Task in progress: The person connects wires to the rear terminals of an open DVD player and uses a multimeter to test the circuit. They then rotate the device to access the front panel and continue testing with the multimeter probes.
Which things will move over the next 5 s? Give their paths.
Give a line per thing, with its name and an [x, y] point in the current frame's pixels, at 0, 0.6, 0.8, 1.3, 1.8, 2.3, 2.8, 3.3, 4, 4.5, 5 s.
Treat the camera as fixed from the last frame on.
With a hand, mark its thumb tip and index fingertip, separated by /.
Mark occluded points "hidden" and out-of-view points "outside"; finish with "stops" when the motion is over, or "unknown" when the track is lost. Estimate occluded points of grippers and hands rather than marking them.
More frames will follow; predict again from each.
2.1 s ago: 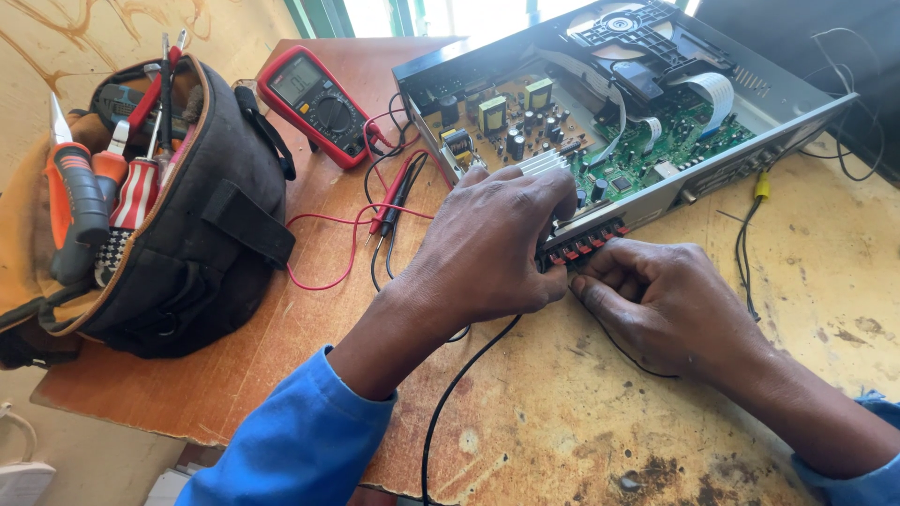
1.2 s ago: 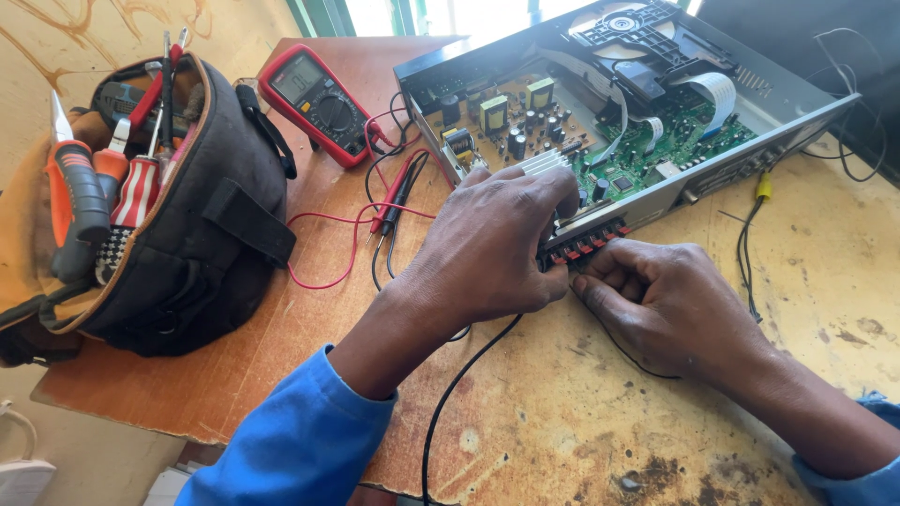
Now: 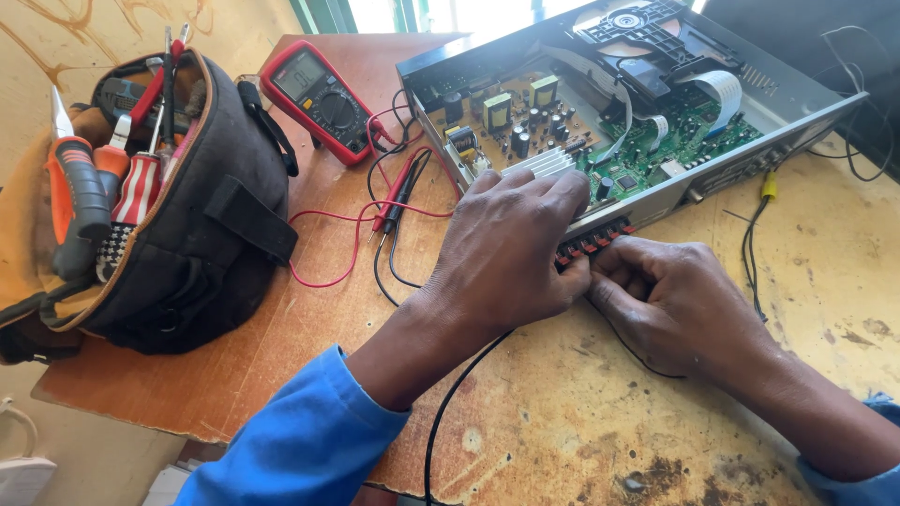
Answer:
thin black speaker wire: [645, 365] [647, 367] [647, 367] [648, 367] [636, 360] [627, 360] [618, 359] [615, 358] [616, 355] [617, 353] [799, 388]
left hand: [585, 267]/[570, 222] [583, 264]/[577, 217] [583, 265]/[580, 213] [584, 262]/[586, 215] [570, 275]/[587, 207] [566, 259]/[584, 214] [561, 250]/[581, 213] [565, 254]/[583, 214] [566, 261]/[586, 213] [570, 273]/[582, 216] [576, 261]/[574, 222]
right hand: [591, 283]/[603, 305] [594, 284]/[595, 300] [596, 284]/[599, 302] [591, 284]/[598, 301] [598, 298]/[607, 313] [587, 300]/[589, 311] [582, 296]/[589, 309] [575, 286]/[599, 313] [575, 285]/[600, 310] [572, 283]/[591, 309] [658, 176]/[669, 218]

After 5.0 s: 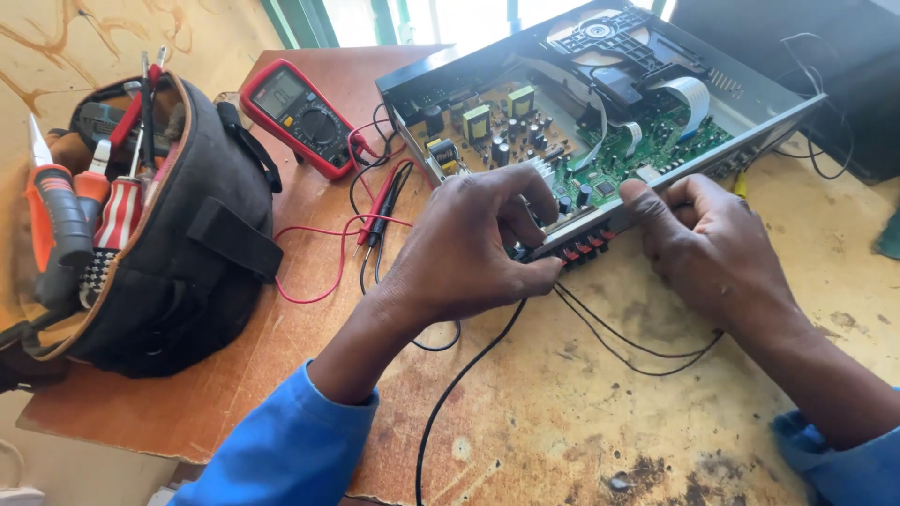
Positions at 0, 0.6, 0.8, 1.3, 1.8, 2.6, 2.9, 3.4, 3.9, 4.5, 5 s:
open DVD player: [584, 131] [584, 152] [546, 158] [545, 171] stops
left hand: [552, 269]/[548, 231] [662, 389]/[660, 294] [619, 320]/[602, 244] [599, 376]/[610, 300] [607, 375]/[615, 297] [597, 377]/[592, 296] [601, 378]/[603, 291] [599, 402]/[610, 297] [599, 391]/[630, 304] [607, 375]/[596, 307] [609, 372]/[593, 311]
right hand: [628, 183]/[642, 222] [681, 219]/[718, 234] [663, 209]/[685, 212] [680, 225]/[703, 220] [680, 225]/[701, 221] [683, 222]/[707, 219] [680, 225]/[702, 219] [679, 225]/[705, 222] [680, 225]/[702, 220] [671, 221]/[689, 217] [668, 219]/[691, 222]

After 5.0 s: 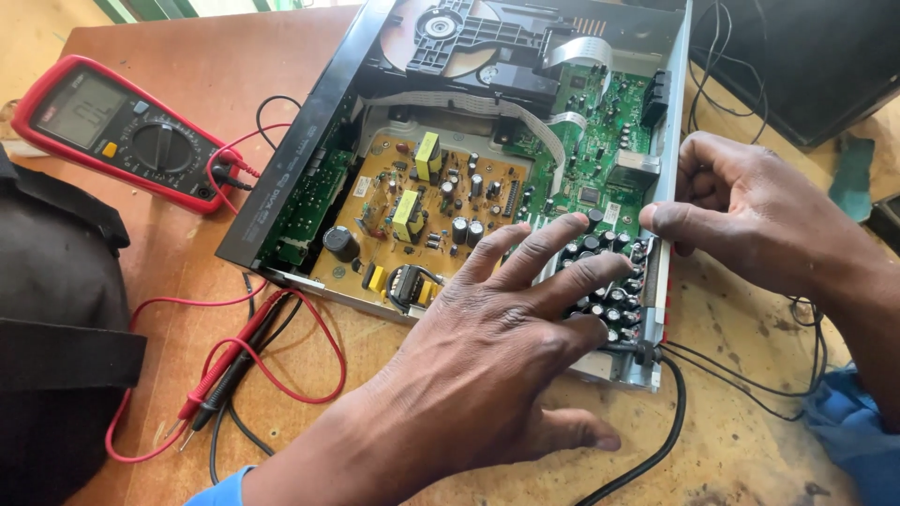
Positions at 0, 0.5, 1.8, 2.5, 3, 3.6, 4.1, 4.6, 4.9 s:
open DVD player: [485, 164] [485, 164] [485, 164] [485, 164] [485, 164] [485, 164] [494, 160] [514, 174] [515, 191]
left hand: [627, 454]/[582, 351] [626, 451]/[593, 337] [615, 463]/[613, 335] [622, 462]/[618, 329] [650, 438]/[663, 357] [456, 143]/[417, 71] [336, 76]/[330, 89] [323, 158]/[287, 174] [342, 197]/[299, 236]
right hand: [640, 214]/[662, 212] [638, 213]/[661, 216] [639, 213]/[660, 213] [636, 215]/[670, 218] [715, 235]/[731, 281] [690, 348]/[712, 372] [678, 345]/[705, 361] [718, 284]/[680, 233] [691, 250]/[696, 230]

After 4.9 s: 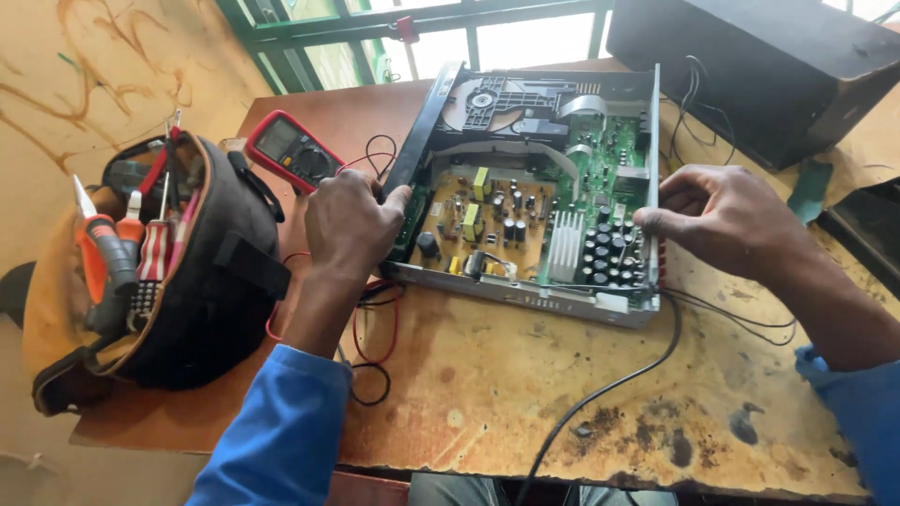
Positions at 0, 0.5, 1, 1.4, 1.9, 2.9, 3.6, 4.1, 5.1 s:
open DVD player: [523, 190] [522, 189] [524, 190] [522, 190] [524, 187] [527, 186] [543, 184] [553, 182] [540, 186]
left hand: [410, 188]/[381, 212] [410, 215]/[377, 242] [407, 214]/[377, 237] [405, 214]/[376, 237] [406, 212]/[374, 235] [410, 215]/[376, 238] [441, 230]/[392, 255] [490, 259]/[428, 273] [518, 290]/[446, 284]
right hand: [634, 221]/[649, 215] [643, 180]/[655, 190] [647, 178]/[658, 193] [650, 175]/[659, 188] [648, 171]/[657, 186] [653, 169]/[657, 175] [660, 147]/[660, 152] [667, 125]/[666, 135] unknown

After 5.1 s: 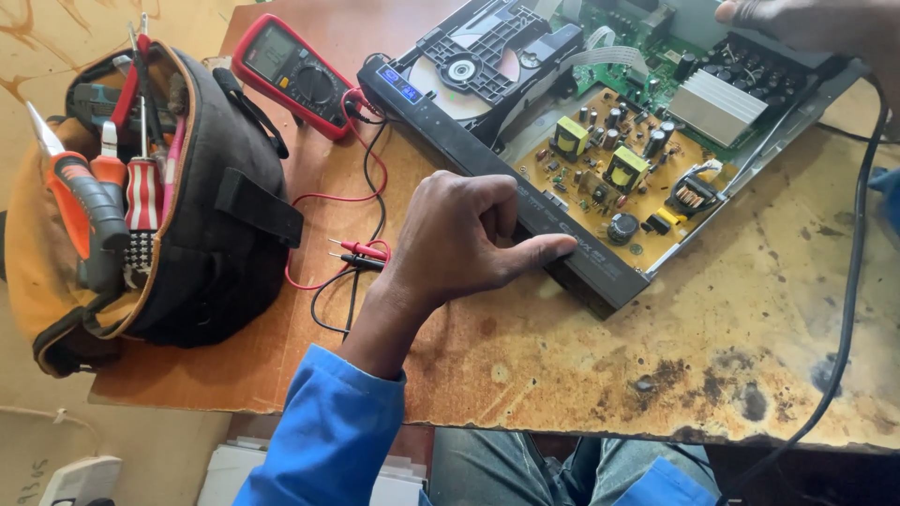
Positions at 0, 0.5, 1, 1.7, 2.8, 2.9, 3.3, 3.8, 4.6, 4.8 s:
open DVD player: [593, 112] [584, 113] [576, 125] [593, 106] [592, 99] [592, 99] [592, 99] [594, 97] [582, 108] [582, 109]
left hand: [572, 245]/[486, 238] [562, 250]/[484, 247] [407, 72]/[368, 56] [409, 68]/[369, 53] [416, 68]/[369, 47] [416, 69]/[369, 48] [416, 68]/[369, 47] [414, 59]/[359, 45] [401, 54]/[355, 95] [401, 55]/[362, 131]

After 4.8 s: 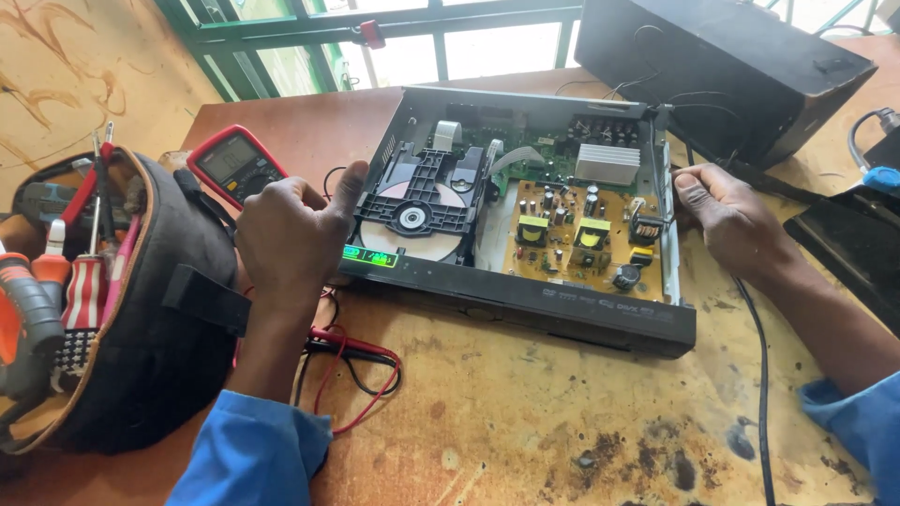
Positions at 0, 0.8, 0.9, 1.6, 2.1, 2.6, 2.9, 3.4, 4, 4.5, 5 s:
left hand: [363, 164]/[326, 225] [383, 194]/[339, 265] [383, 195]/[343, 265] [382, 202]/[322, 258] [382, 210]/[328, 263] [372, 194]/[330, 251] [386, 188]/[359, 231] [417, 204]/[397, 227] [506, 281]/[474, 263] [608, 322]/[608, 312] [629, 325]/[629, 297]
right hand: [683, 176]/[665, 199] [688, 185]/[645, 187] [685, 190]/[645, 189] [682, 208]/[668, 182] [686, 204]/[666, 181] [674, 214]/[676, 176] [668, 224]/[665, 196] [671, 235]/[642, 237] [673, 300]/[650, 275] [698, 368]/[669, 309] [697, 354]/[675, 308]

